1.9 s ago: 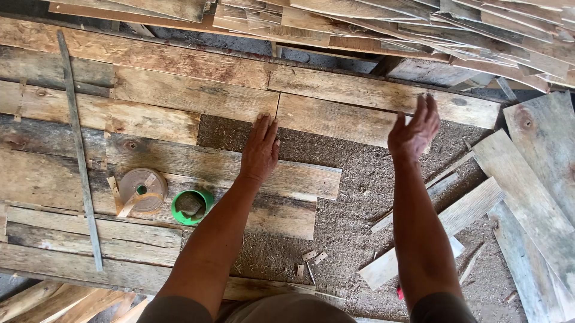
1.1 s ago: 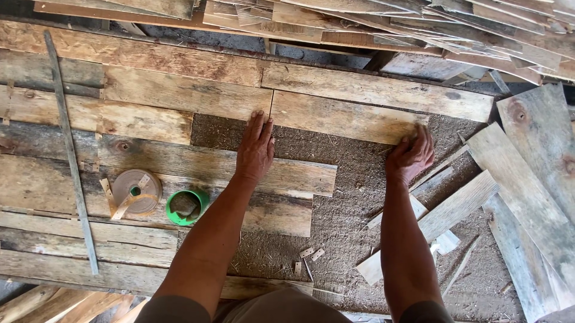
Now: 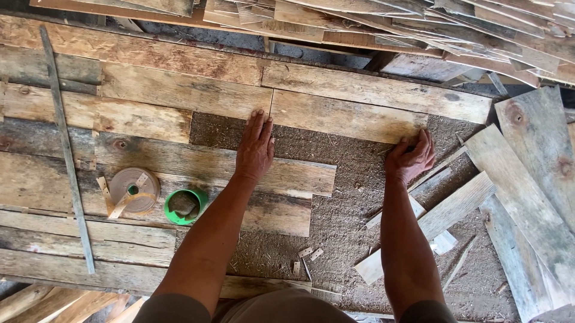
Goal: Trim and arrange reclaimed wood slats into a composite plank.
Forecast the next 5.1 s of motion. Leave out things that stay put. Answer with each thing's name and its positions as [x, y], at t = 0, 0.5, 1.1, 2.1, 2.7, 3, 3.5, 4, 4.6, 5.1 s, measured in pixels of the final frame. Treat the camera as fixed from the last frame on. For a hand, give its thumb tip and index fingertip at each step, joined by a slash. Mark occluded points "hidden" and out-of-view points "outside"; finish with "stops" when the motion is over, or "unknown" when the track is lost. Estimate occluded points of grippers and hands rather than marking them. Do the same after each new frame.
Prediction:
left hand: [272, 136]/[269, 116] [273, 136]/[269, 115] [273, 135]/[269, 115] [294, 115]/[286, 94] [299, 112]/[291, 87] [302, 112]/[301, 86] [307, 115]/[301, 88] [350, 107]/[348, 82] [356, 107]/[359, 82] [358, 102]/[359, 79]
right hand: [407, 133]/[420, 128] [410, 133]/[423, 128] [358, 100]/[377, 78] [357, 99]/[377, 79] [357, 99]/[377, 79] [358, 100]/[378, 78] [357, 100]/[378, 78] [356, 102]/[377, 81] [374, 121]/[390, 102] [440, 257]/[455, 258]

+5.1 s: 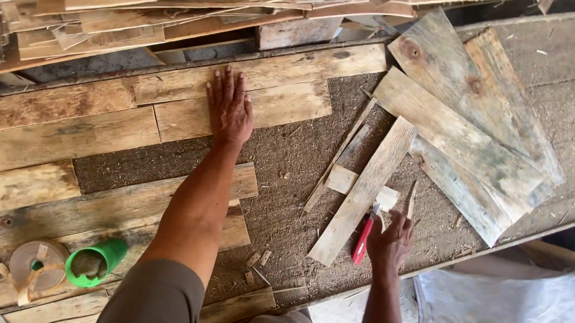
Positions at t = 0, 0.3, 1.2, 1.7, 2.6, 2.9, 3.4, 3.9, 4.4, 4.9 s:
red utility knife: [364, 237] [362, 239] [329, 160] [241, 85] [233, 78] [244, 92] [254, 98] [233, 80] [233, 78] [246, 95]
left hand: [246, 94]/[239, 69] [246, 94]/[239, 69] [242, 91]/[231, 68] [243, 94]/[230, 72] [244, 97]/[228, 70] [241, 95]/[227, 69] [241, 97]/[228, 72] [241, 95]/[227, 69] [242, 93]/[224, 65] [240, 95]/[226, 71]
right hand: [377, 218]/[391, 214] [375, 230]/[378, 231] [338, 174]/[342, 154] [264, 97]/[252, 78] [263, 90]/[250, 75] [278, 102]/[259, 86] [275, 106]/[266, 96] [257, 90]/[246, 75] [263, 91]/[247, 76] [275, 104]/[258, 90]

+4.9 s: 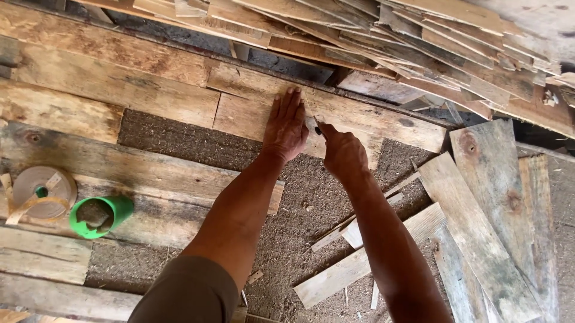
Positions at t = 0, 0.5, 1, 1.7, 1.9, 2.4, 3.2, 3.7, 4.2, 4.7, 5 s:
red utility knife: [322, 133] [322, 138] [314, 112] [315, 115] [321, 130] [323, 139] [309, 113] [320, 135] [326, 176] [335, 205] [335, 205]
right hand: [333, 144]/[322, 125] [329, 146]/[326, 133] [320, 117]/[317, 105] [328, 130]/[318, 112] [332, 141]/[324, 128] [328, 150]/[326, 132] [323, 130]/[315, 106] [334, 148]/[325, 128] [330, 177]/[328, 172] [360, 149]/[382, 131] [360, 142]/[385, 125]

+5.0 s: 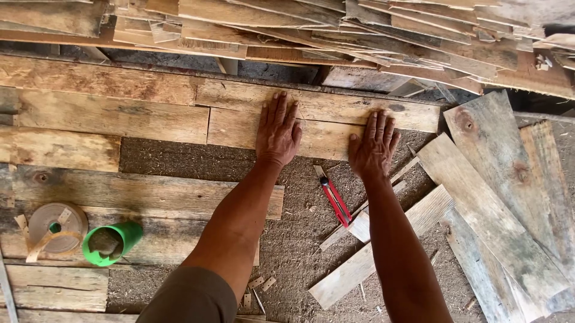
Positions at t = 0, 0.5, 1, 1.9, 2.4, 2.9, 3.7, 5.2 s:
short wide tan wood slat: [292, 135] [294, 133] [294, 132] [298, 133] [300, 132] [300, 132] [298, 131] [284, 118]
long narrow weathered wood slat: [368, 255] [368, 255] [368, 255] [368, 255] [368, 255] [368, 255] [368, 255] [358, 283]
left hand: [299, 122]/[295, 97] [301, 120]/[296, 95] [300, 120]/[296, 94] [228, 148]/[214, 127] [229, 149]/[217, 129] [231, 150]/[218, 129] [254, 263]/[247, 251] [175, 290]/[173, 277]
right hand: [354, 131]/[377, 111] [349, 151]/[377, 125] [347, 149]/[373, 127] [350, 150]/[374, 128] [352, 150]/[374, 129] [353, 150]/[379, 126] [366, 140]/[394, 121] [338, 263]/[338, 260]

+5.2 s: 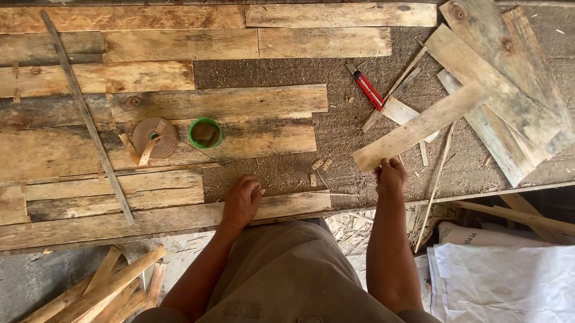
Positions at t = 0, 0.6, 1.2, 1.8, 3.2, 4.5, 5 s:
long narrow weathered wood slat: [420, 127] [397, 132] [305, 105] [347, 55] [276, 70] [433, 99] [456, 120]
left hand: [263, 190]/[257, 184] [286, 156]/[289, 152] [221, 109]/[210, 93] [273, 130]/[270, 124] [249, 85]/[249, 87] [277, 149]/[273, 143] [287, 138]/[273, 115]
right hand: [385, 159]/[383, 158] [315, 144]/[302, 145] [344, 120]/[338, 120] [339, 82]/[336, 72] [336, 69]/[337, 72] [438, 166]/[430, 151] [439, 181]/[437, 166]

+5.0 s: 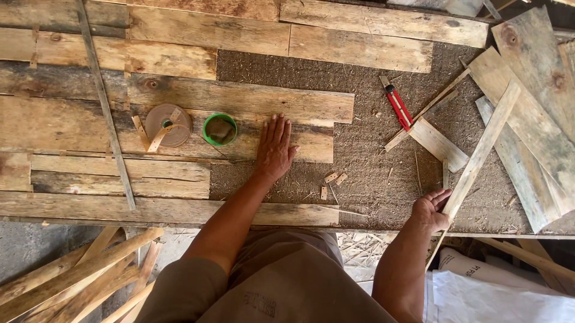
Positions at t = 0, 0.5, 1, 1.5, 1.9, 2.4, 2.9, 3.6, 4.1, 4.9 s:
long narrow weathered wood slat: [481, 151] [468, 158] [467, 150] [469, 148] [468, 156] [468, 156] [468, 156] [478, 157] [312, 150] [273, 142]
long thin wood sliver: [440, 240] [440, 240] [440, 240] [440, 240] [443, 201] [487, 188] [512, 203] stops
left hand: [299, 144]/[287, 118] [300, 145]/[289, 119] [299, 146]/[288, 119] [300, 148]/[294, 120] [297, 215]/[303, 192] [292, 201]/[281, 174] [298, 203]/[285, 179] [291, 194]/[282, 177] [256, 160]/[265, 144] [267, 156]/[265, 137]
right hand: [450, 211]/[451, 195] [439, 207]/[436, 188] [433, 186]/[481, 192] [438, 193]/[463, 193] [446, 193]/[453, 195] [480, 202]/[482, 200] [442, 197]/[482, 196] [437, 203]/[462, 200] [298, 206]/[325, 186] [258, 201]/[286, 175]

